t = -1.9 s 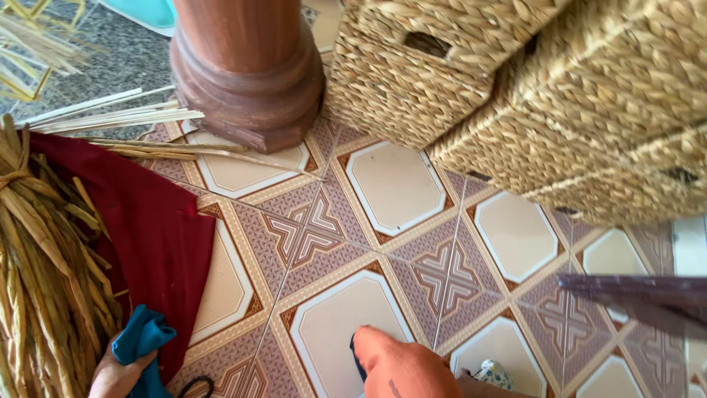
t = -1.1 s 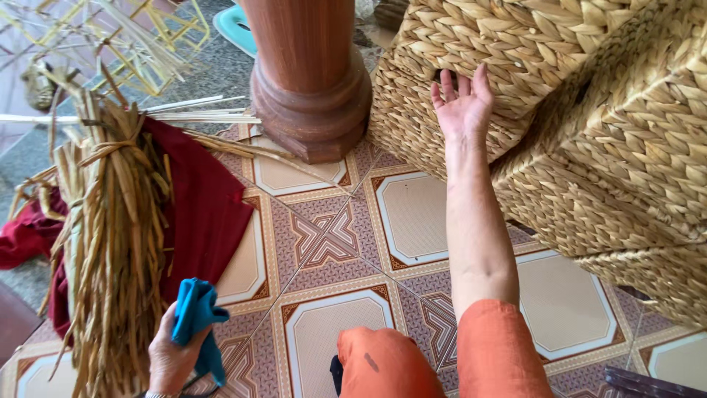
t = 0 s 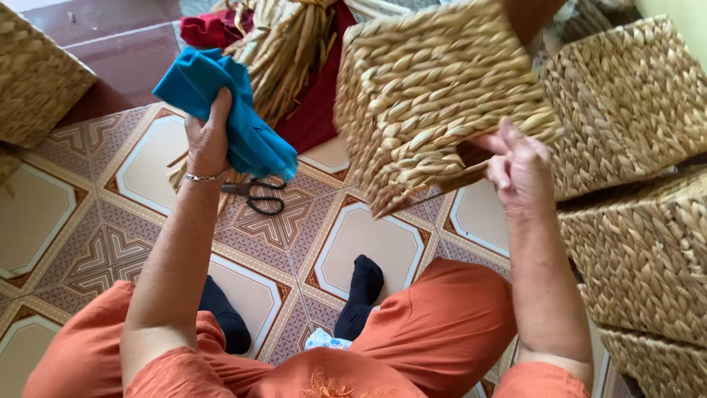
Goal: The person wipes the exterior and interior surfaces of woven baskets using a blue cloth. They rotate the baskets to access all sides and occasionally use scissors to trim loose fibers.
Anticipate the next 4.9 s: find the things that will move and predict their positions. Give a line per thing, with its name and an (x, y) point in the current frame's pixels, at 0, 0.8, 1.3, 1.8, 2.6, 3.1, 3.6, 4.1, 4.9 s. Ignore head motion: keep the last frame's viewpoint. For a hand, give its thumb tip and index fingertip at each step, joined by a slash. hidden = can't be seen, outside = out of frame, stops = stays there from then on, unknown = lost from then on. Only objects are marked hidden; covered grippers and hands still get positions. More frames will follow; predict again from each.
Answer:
woven basket with cut-out handles: (442, 99) (415, 176) (405, 161) (405, 149) (387, 175) (386, 177) (387, 179) (386, 181) (393, 187)
blue cloth: (226, 108) (383, 200) (402, 173) (496, 148) (396, 156) (329, 209) (385, 188) (456, 135) (456, 152)
left hand: (227, 94)/(227, 86) (374, 183)/(385, 175) (378, 138)/(364, 103) (362, 154)/(332, 139) (347, 205)/(328, 184) (327, 180)/(328, 172) (336, 178)/(329, 162) (335, 177)/(326, 160) (340, 181)/(334, 165)
right hand: (511, 121)/(499, 125) (373, 226)/(388, 159) (422, 200)/(396, 184) (484, 170)/(490, 136) (403, 179)/(396, 169) (337, 233)/(324, 216) (377, 217)/(371, 200) (438, 153)/(443, 131) (440, 176)/(439, 156)

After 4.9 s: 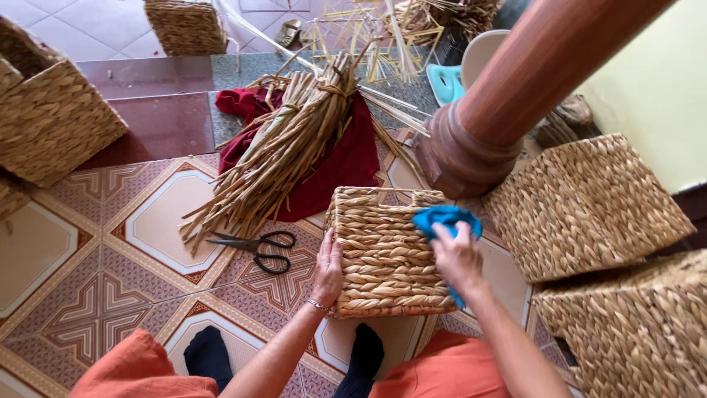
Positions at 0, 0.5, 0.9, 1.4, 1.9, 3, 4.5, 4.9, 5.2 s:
woven basket with cut-out handles: (392, 252) (391, 243) (368, 232) (309, 221) (323, 226) (312, 238) (291, 224) (308, 216) (302, 229)
blue cloth: (445, 223) (420, 253) (435, 266) (328, 210) (392, 213) (317, 253) hidden (316, 225) (352, 227)
left hand: (338, 244)/(332, 228) (340, 238)/(333, 224) (307, 216)/(305, 205) (287, 213)/(276, 193) (350, 215)/(329, 186) (289, 199)/(270, 191) (315, 204)/(297, 194) (320, 195)/(316, 188) (280, 203)/(266, 195)
right hand: (431, 244)/(430, 226) (425, 278)/(411, 263) (430, 267)/(434, 248) (334, 237)/(331, 218) (385, 212)/(395, 198) (317, 279)/(314, 258) unknown

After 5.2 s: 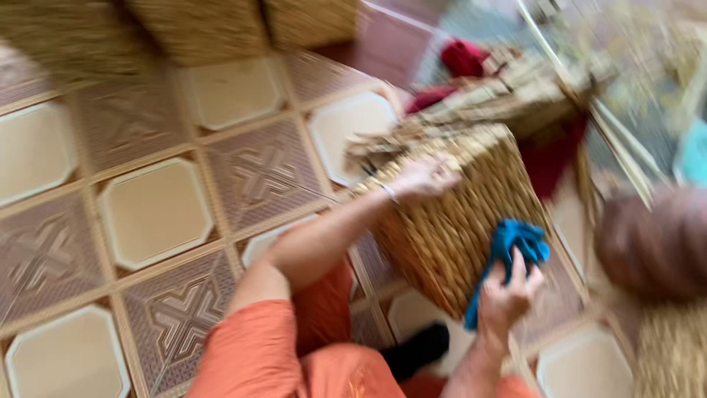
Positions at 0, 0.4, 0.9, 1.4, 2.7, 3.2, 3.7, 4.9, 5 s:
woven basket with cut-out handles: (458, 216) (463, 198) (456, 201) (416, 197) (374, 163) (372, 177) (440, 185) (464, 220) (456, 214)
blue cloth: (517, 249) (446, 230) (507, 270) (457, 268) (413, 225) (408, 245) (520, 222) (484, 205) (512, 221)
left hand: (456, 181)/(445, 166) (452, 165)/(444, 149) (436, 165)/(428, 148) (381, 158)/(373, 154) (374, 171)/(370, 134) (337, 140)/(314, 129) (362, 142)/(365, 145) (435, 182)/(427, 152) (433, 181)/(420, 149)
right hand: (501, 258)/(517, 246) (425, 262)/(434, 242) (508, 277)/(519, 269) (446, 296)/(459, 284) (399, 242)/(410, 228) (413, 243)/(422, 235) (477, 240)/(494, 224) (464, 233)/(476, 214) (489, 244)/(506, 228)

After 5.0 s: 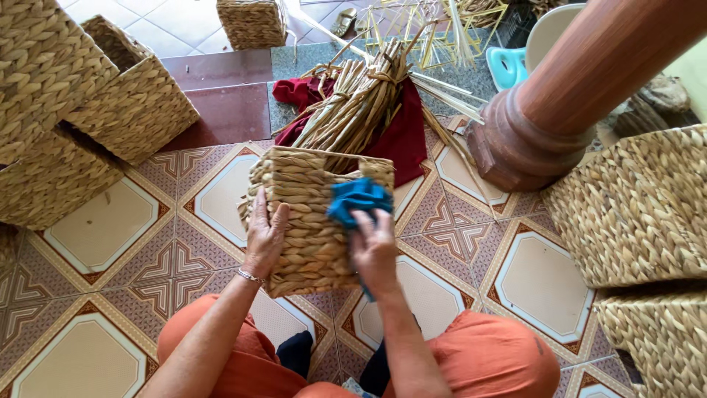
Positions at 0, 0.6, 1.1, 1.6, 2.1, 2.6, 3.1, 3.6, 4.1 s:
woven basket with cut-out handles: (323, 221) (316, 247) (315, 221) (317, 227) (321, 218) (306, 227) (288, 240) (327, 212) (352, 206)
blue cloth: (359, 202) (351, 209) (293, 271) (313, 239) (415, 227) (379, 262) (359, 244) (403, 229) (435, 243)
left hand: (284, 207)/(260, 187) (272, 239)/(248, 213) (267, 211)/(245, 191) (271, 215)/(248, 194) (268, 208)/(250, 187) (247, 216)/(232, 195) (231, 234)/(204, 214) (243, 214)/(253, 202) (338, 213)/(339, 196)
right hand: (355, 230)/(357, 211) (345, 237)/(345, 218) (291, 305)/(283, 288) (308, 271)/(306, 249) (412, 225)/(422, 211) (372, 240)/(370, 237) (354, 238)/(363, 224) (385, 224)/(397, 214) (427, 233)/(432, 230)

